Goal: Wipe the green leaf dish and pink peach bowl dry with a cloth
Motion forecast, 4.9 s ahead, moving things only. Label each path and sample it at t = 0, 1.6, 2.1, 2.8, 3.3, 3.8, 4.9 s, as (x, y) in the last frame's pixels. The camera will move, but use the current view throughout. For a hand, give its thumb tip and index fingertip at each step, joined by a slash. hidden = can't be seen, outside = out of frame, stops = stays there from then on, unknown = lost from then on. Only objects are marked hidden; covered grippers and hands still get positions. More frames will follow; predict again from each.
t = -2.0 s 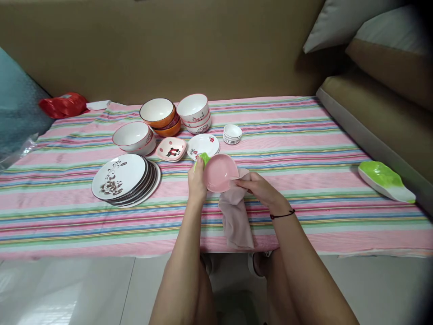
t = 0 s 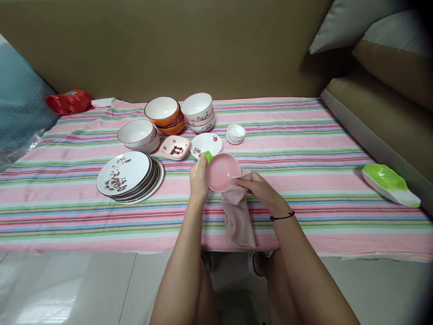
pink peach bowl with green leaf handle: (223, 172) (231, 162) (231, 172) (229, 182) (231, 188) (230, 189) (229, 184)
left hand: (203, 155)/(212, 160) (223, 161)/(222, 167) (223, 165)/(222, 174) (224, 167)/(213, 179) (229, 171)/(218, 182) (232, 173)/(223, 183) (224, 166)/(218, 178)
right hand: (234, 180)/(238, 187) (232, 173)/(237, 178) (236, 170)/(252, 180) (238, 166)/(254, 181) (240, 167)/(240, 169) (232, 175)/(236, 170) (243, 162)/(246, 172)

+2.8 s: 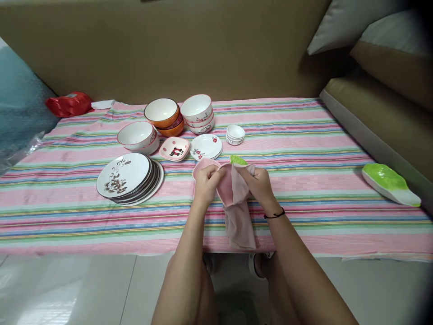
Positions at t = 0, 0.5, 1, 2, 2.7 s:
pink peach bowl with green leaf handle: (229, 183) (231, 190) (230, 191) (229, 185) (233, 172)
left hand: (224, 168)/(214, 181) (229, 172)/(218, 183) (232, 174)/(223, 185) (224, 167)/(218, 180) (225, 164)/(229, 164)
right hand: (238, 167)/(254, 182) (240, 168)/(240, 170) (232, 176)/(236, 171) (243, 163)/(247, 173) (239, 166)/(252, 181)

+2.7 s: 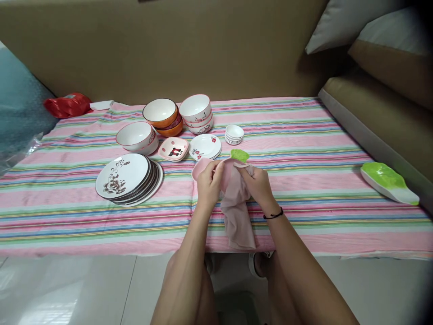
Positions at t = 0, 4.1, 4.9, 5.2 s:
pink peach bowl with green leaf handle: (231, 172) (230, 189) (308, 159) (342, 162)
left hand: (223, 164)/(228, 164) (222, 170)/(222, 175) (226, 199)/(223, 190) (225, 196)/(221, 190)
right hand: (237, 166)/(250, 181) (262, 166)/(256, 167) (336, 164)/(327, 165) (361, 170)/(357, 169)

